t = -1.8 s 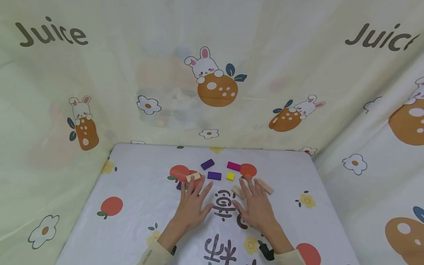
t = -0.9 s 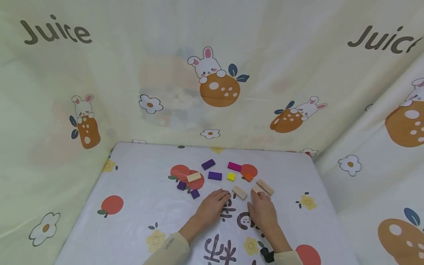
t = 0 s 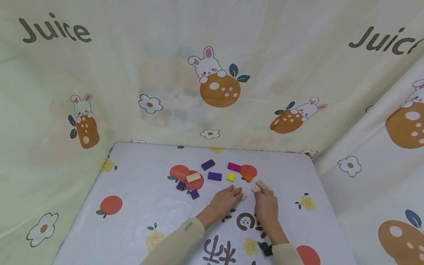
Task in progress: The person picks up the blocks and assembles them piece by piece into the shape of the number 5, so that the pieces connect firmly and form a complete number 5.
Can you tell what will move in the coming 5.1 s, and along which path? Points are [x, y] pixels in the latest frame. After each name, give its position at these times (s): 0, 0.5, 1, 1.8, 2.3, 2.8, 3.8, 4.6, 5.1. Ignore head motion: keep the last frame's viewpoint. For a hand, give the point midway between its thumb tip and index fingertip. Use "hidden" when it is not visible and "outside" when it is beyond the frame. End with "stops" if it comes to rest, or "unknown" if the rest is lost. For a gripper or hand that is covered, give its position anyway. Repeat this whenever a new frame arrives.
plain wooden block: [242, 195] [236, 195] [229, 193] [224, 195] [215, 196] stops
plain wooden block: [256, 189] [256, 189] [256, 190] [256, 190] [246, 193] [235, 195] [223, 194] stops
left hand: [245, 197] [239, 196] [235, 195] [229, 197] [221, 195] stops
right hand: [263, 194] [264, 192] [264, 193] [264, 193] [253, 193] [242, 196] [232, 195] stops

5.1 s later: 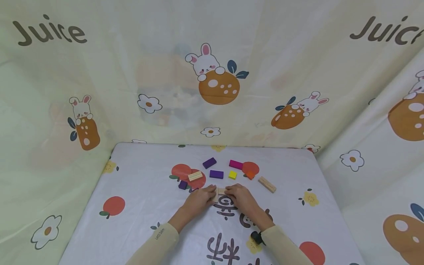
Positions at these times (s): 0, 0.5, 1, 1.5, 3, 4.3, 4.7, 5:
plain wooden block: [195, 176] [195, 176] [199, 175] [200, 175] [208, 205] [210, 214] [213, 212] [215, 213]
plain wooden block: [267, 184] [267, 184] [267, 184] [265, 182] [248, 198] [243, 206] [242, 206] [239, 206]
left hand: [222, 195] [223, 190] [206, 171] [206, 176] [216, 205] [215, 219] [217, 216] [222, 215]
right hand: [232, 191] [234, 188] [263, 174] [270, 179] [253, 199] [249, 208] [248, 208] [245, 208]

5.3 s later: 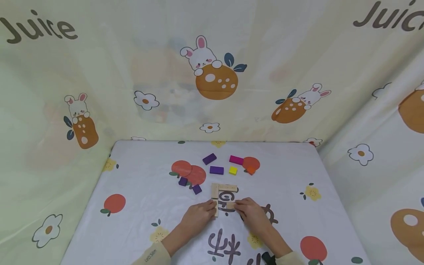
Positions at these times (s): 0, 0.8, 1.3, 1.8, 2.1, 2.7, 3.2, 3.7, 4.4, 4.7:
left hand: [223, 210] [222, 198] [223, 200] unknown
right hand: [241, 204] [240, 205] [240, 205] [235, 208] [234, 208] [234, 206] [233, 205] [233, 206] [240, 189] [244, 173]

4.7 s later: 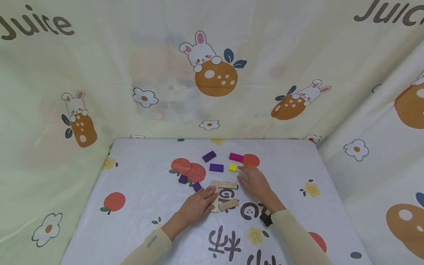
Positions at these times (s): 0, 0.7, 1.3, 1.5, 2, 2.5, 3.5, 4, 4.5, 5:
small yellow block: [233, 168] [232, 168] [240, 170] [244, 178] [240, 185] stops
right hand: [244, 171] [239, 168] [247, 171] [249, 178] [247, 185] [246, 185] [256, 166] [254, 165] [254, 165] [257, 166]

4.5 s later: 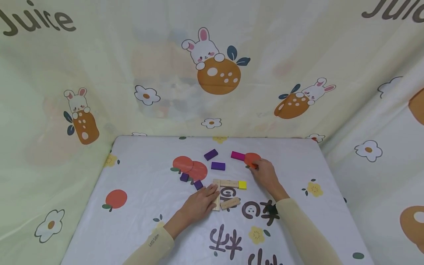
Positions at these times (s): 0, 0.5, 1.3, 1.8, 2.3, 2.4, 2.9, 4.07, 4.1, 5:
small orange block: [252, 165] [254, 166] [255, 185] [249, 200] [249, 201] [249, 201] [247, 202] stops
right hand: [256, 165] [260, 166] [259, 185] [254, 199] [254, 200] [255, 200] [255, 202] [252, 202] [252, 202] [256, 187]

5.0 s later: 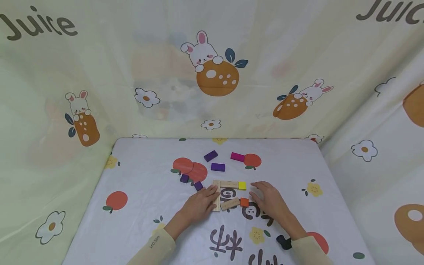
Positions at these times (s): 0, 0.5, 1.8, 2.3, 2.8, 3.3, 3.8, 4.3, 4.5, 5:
magenta rectangular block: [237, 157] [237, 157] [236, 156] [237, 157] [242, 160] [250, 172] [258, 190] [256, 210] [254, 216] [251, 220]
right hand: [256, 187] [255, 166] [241, 156] [242, 156] [247, 160] [253, 171] [262, 189] [259, 208] [258, 214] [255, 220]

